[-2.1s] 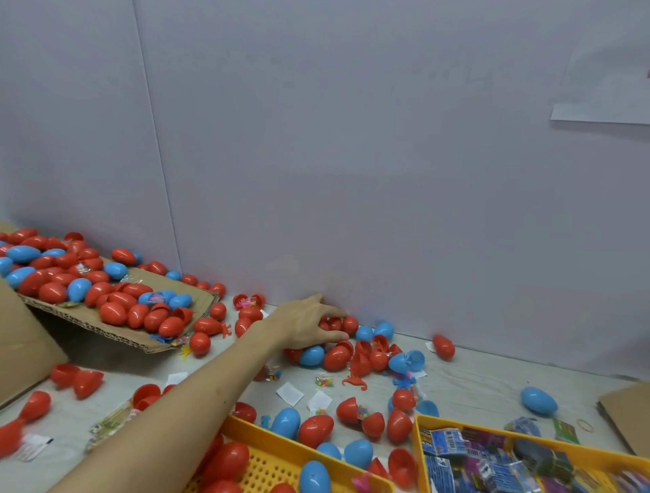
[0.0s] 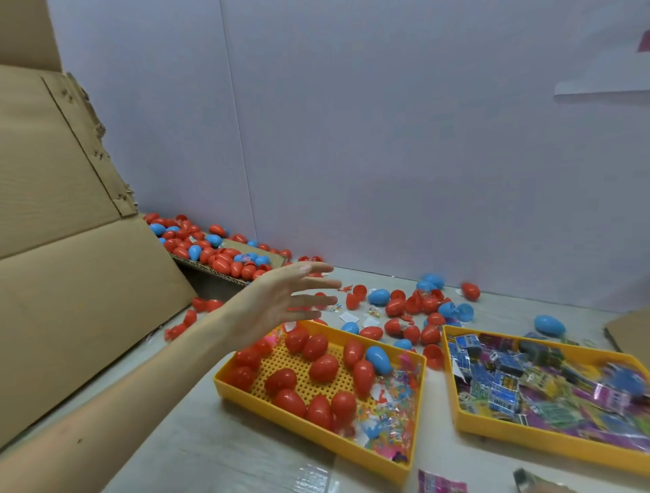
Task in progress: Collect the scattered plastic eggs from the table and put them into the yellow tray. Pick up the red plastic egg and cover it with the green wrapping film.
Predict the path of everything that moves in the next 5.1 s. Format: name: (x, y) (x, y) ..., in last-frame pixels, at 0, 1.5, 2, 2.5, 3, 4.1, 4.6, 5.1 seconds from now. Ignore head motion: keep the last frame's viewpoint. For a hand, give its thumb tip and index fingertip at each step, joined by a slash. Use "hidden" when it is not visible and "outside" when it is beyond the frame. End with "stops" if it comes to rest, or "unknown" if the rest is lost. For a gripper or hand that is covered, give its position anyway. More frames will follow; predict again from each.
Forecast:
red plastic egg: (470, 292) hidden hidden hidden (350, 334) (510, 476) (509, 484) outside
blue plastic egg: (549, 325) (549, 325) (498, 342) (429, 364) (333, 396) stops
blue plastic egg: (379, 297) hidden hidden hidden (333, 345) (373, 405) stops

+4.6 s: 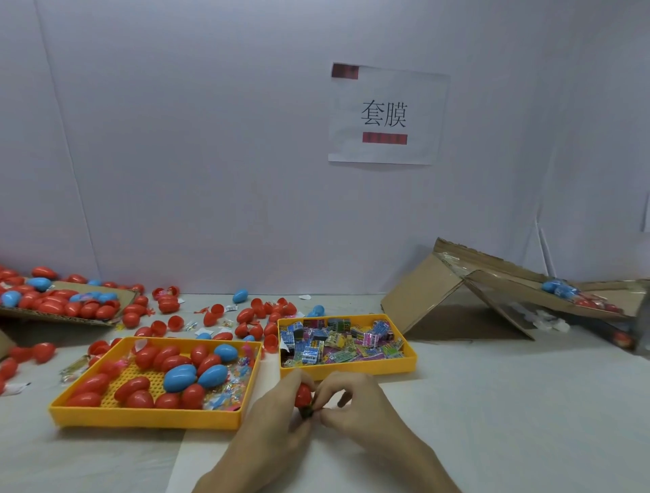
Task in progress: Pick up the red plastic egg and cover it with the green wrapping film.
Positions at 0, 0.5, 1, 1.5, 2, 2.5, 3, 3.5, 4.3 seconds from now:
red plastic egg: (303, 396) (300, 396) (289, 396) (286, 390) (284, 391) (286, 394) (288, 395) (289, 400) (283, 399)
left hand: (315, 416)/(316, 395) (327, 395)/(319, 393) (313, 392)/(313, 401) (319, 378)/(311, 393) (310, 382)/(309, 392) (312, 388)/(307, 392) (314, 391)/(312, 381) (318, 383)/(318, 398) (311, 392)/(313, 406)
right hand: (318, 414)/(309, 410) (317, 387)/(317, 383) (314, 383)/(319, 372) (316, 382)/(318, 384) (321, 380)/(322, 382) (319, 388)/(317, 385) (311, 397)/(316, 384) (318, 375)/(310, 368) (313, 384)/(310, 380)

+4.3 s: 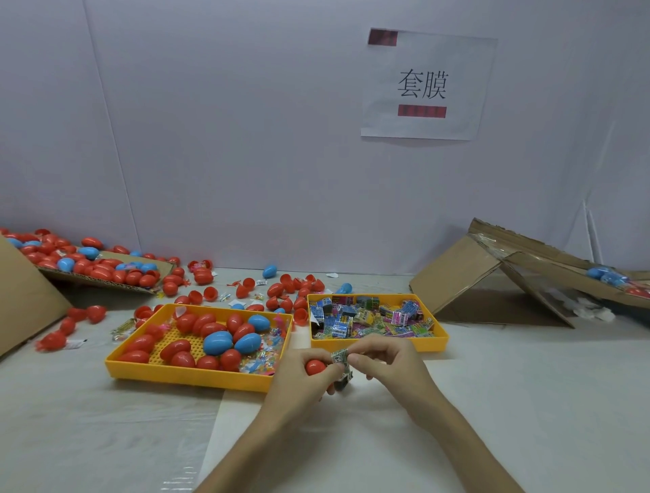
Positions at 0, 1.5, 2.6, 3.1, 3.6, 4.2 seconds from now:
red plastic egg: (316, 368) (316, 367) (307, 360) (311, 363) (309, 346) (319, 341)
green wrapping film: (341, 358) (357, 341) (340, 356) (341, 361) (347, 344) (343, 340)
left hand: (343, 364)/(345, 377) (342, 356)/(345, 335) (333, 351)/(327, 352) (332, 354)/(332, 361) (313, 330)/(326, 331) (311, 319)/(339, 325)
right hand: (345, 356)/(343, 351) (362, 343)/(357, 340) (346, 359)/(340, 355) (350, 361)/(341, 356) (359, 350)/(349, 334) (360, 350)/(345, 331)

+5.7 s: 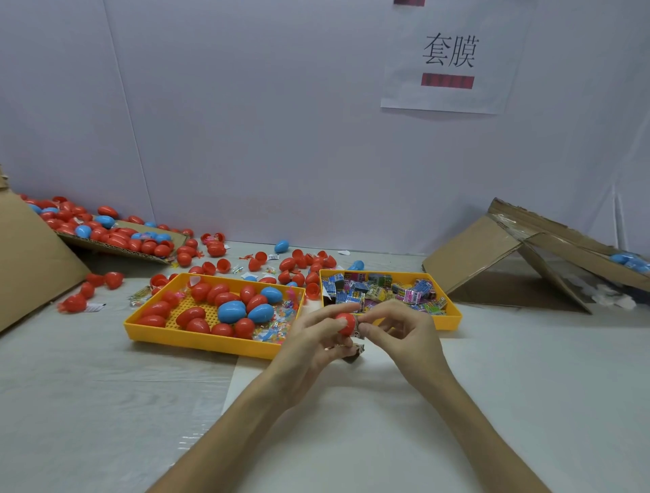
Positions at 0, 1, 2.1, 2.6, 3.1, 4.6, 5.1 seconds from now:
red plastic egg: (345, 324) (346, 326) (349, 331) (350, 330) (352, 332) (353, 309) (350, 312)
green wrapping film: (359, 324) (356, 328) (357, 330) (358, 329) (359, 328) (352, 297) (349, 300)
left hand: (348, 321)/(362, 308) (348, 321)/(361, 307) (354, 324)/(360, 312) (349, 321)/(357, 311) (356, 323)/(359, 314) (347, 311)/(350, 305) (349, 303)/(365, 304)
right hand: (358, 326)/(359, 321) (358, 327)/(359, 328) (359, 326)/(360, 329) (359, 324)/(360, 325) (359, 321)/(365, 313) (361, 317)/(367, 295) (364, 320)/(361, 304)

